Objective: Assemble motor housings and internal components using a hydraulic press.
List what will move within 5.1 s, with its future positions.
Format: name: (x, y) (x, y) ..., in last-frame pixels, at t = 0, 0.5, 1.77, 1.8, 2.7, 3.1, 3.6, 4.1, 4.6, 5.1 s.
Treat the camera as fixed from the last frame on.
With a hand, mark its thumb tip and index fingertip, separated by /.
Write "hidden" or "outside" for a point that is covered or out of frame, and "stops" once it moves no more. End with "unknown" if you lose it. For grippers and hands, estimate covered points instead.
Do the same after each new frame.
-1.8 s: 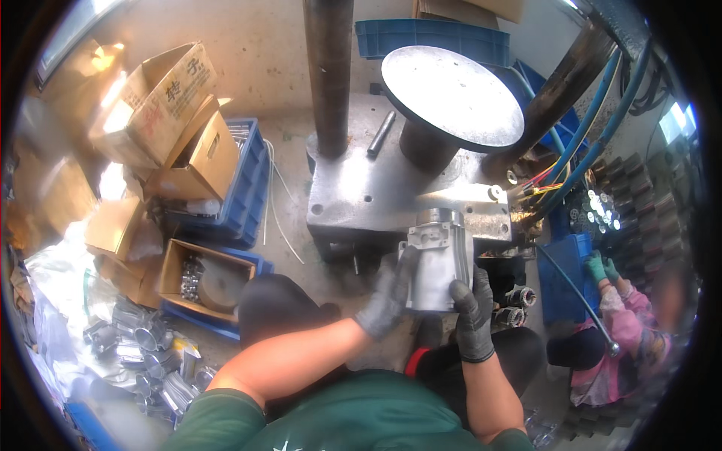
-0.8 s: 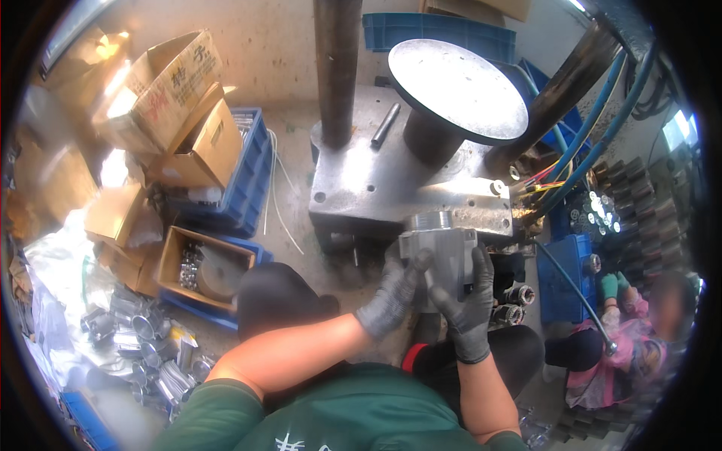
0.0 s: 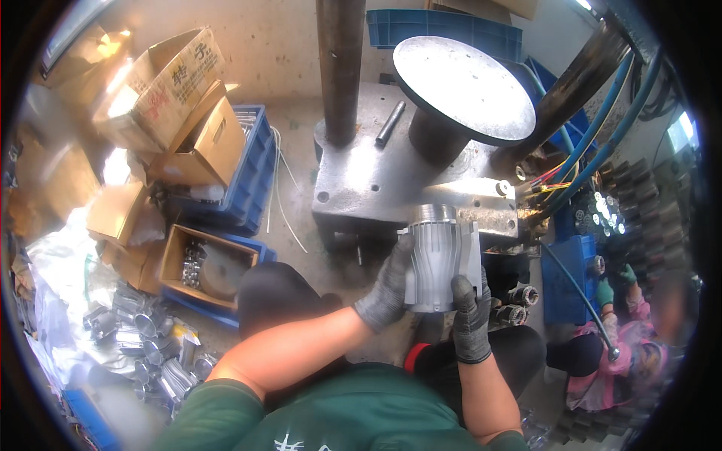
finned aluminium motor housing: (440, 266) (474, 285) (458, 300) (460, 303) (448, 414) (463, 429) (469, 412) (486, 406) (491, 400) (426, 342)
steel cylindrical sleeve: (435, 213) (472, 230) (435, 244) (436, 248) (397, 419) (407, 435) (419, 392) (440, 393) (444, 383) (386, 309)
left hand: (407, 232)/(441, 237) (454, 292)/(429, 229) (431, 254)/(428, 245) (434, 267)/(427, 249) (380, 447)/(427, 381) outside/(440, 404) (391, 436)/(419, 391) outside/(448, 424) (439, 441)/(452, 421) (400, 308)/(401, 307)
right hand: (459, 281)/(458, 253) (512, 291)/(479, 259) (494, 299)/(461, 260) (495, 302)/(461, 262) (460, 440)/(459, 386) outside/(478, 406) (468, 403)/(502, 361) (522, 398)/(540, 336) (521, 394)/(542, 335) (441, 355)/(445, 315)

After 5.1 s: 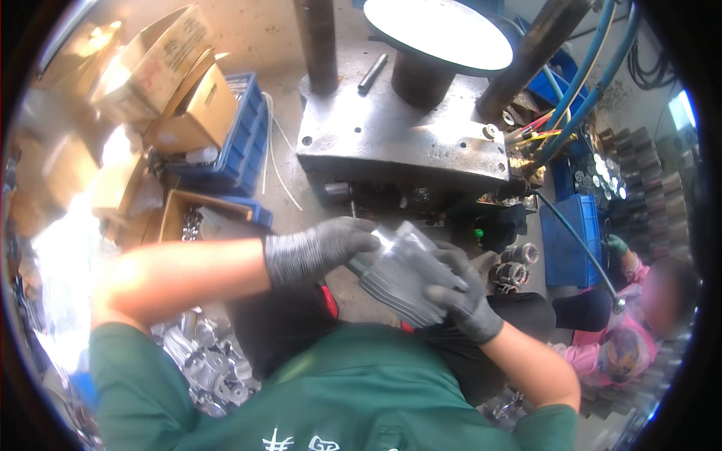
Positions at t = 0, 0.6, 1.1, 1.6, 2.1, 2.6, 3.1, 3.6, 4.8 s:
finned aluminium motor housing: (408, 276) (344, 248) (347, 253) (346, 259) (344, 265) (341, 271) (343, 267) (336, 267) (356, 257)
steel cylindrical sleeve: (370, 248) hidden hidden (337, 254) (337, 255) (337, 257) (337, 258) (322, 235) (274, 114)
hammer: hidden hidden hidden (326, 238) (328, 246) (314, 251) (295, 232) (347, 221) hidden
left hand: (383, 245)/(387, 248) (326, 242)/(334, 241) (341, 249)/(347, 249) (329, 260)/(334, 258) (335, 267)/(339, 265) (334, 266)/(336, 265) (330, 261)/(333, 261) (312, 236)/(319, 231) (255, 110)/(262, 100)
right hand: (430, 296)/(434, 256) (415, 235)/(419, 231) (436, 228)/(430, 220) (347, 243)/(351, 232) (349, 249)/(347, 243) (339, 253)/(331, 247) (320, 241)/(315, 238) (368, 234)/(360, 222) (349, 263)/(345, 257)

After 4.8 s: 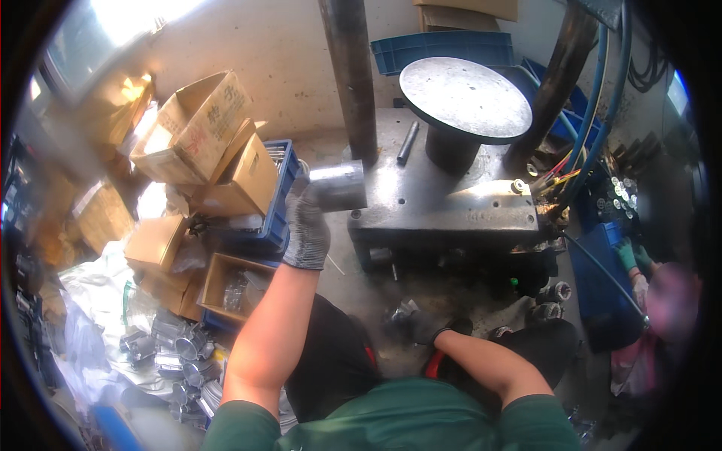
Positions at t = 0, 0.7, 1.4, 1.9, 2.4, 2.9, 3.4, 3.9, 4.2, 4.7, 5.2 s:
finned aluminium motor housing: (405, 317) (585, 357) (531, 447) (544, 411) (538, 404) hidden hidden hidden hidden hidden hidden
steel cylindrical sleeve: (336, 187) (406, 179) (373, 165) (378, 166) (365, 160) (389, 172) (403, 167) (458, 197) (483, 214) (492, 229) (497, 248)
left hand: (318, 183)/(323, 173) (414, 187)/(415, 164) (368, 176)/(385, 158) (375, 191)/(387, 176) (368, 183)/(370, 170) (385, 174)/(367, 136) (422, 176)/(378, 137) (423, 170)/(461, 175) (441, 188)/(482, 196) (472, 219)/(494, 220) (458, 205)/(497, 234)
right hand: (398, 322)/(393, 316) (563, 385)/(611, 377) (533, 437)/(537, 437) (535, 417)/(535, 415) (525, 401)/(527, 406) (539, 402)/(537, 399) (576, 330)/(577, 322) (467, 260)/(494, 175) (476, 254)/(528, 177) (545, 216)/(526, 199) (522, 228)/(532, 213)

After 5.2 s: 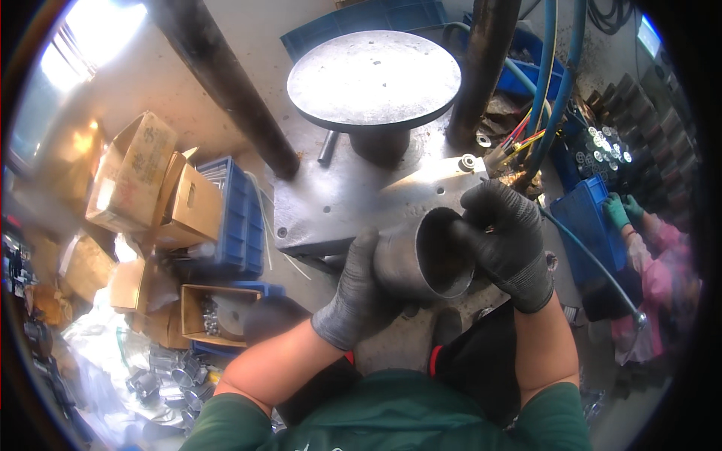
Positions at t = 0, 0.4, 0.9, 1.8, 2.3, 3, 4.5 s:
steel cylindrical sleeve: (424, 256) (421, 244) (387, 240) (396, 236) (390, 248) (405, 249) (404, 238)
left hand: (363, 216)/(429, 233) (357, 213)/(423, 233) (338, 246)/(380, 196) (321, 217)/(395, 210) (319, 239)/(380, 197) (379, 298)/(355, 199) (406, 265)/(392, 238)
right hand: (455, 227)/(465, 206) (472, 194)/(481, 188) (436, 228)/(435, 202) (456, 226)/(451, 206) (454, 231)/(453, 209) (469, 230)/(478, 190) (404, 299)/(398, 203)

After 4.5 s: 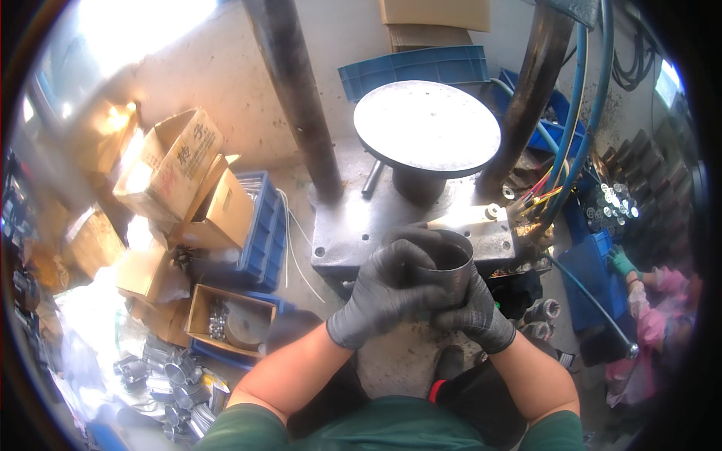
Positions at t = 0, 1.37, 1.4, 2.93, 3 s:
steel cylindrical sleeve: (440, 268) (436, 296) (437, 299) hidden hidden
left hand: (440, 291)/(431, 266) (395, 234)/(405, 217) (398, 235)/(409, 220) (343, 168)/(348, 160) (338, 169)/(341, 160)
right hand: (434, 320)/(435, 238) (469, 316)/(460, 249) (473, 311)/(457, 251) (479, 289)/(475, 277) (486, 295)/(481, 287)

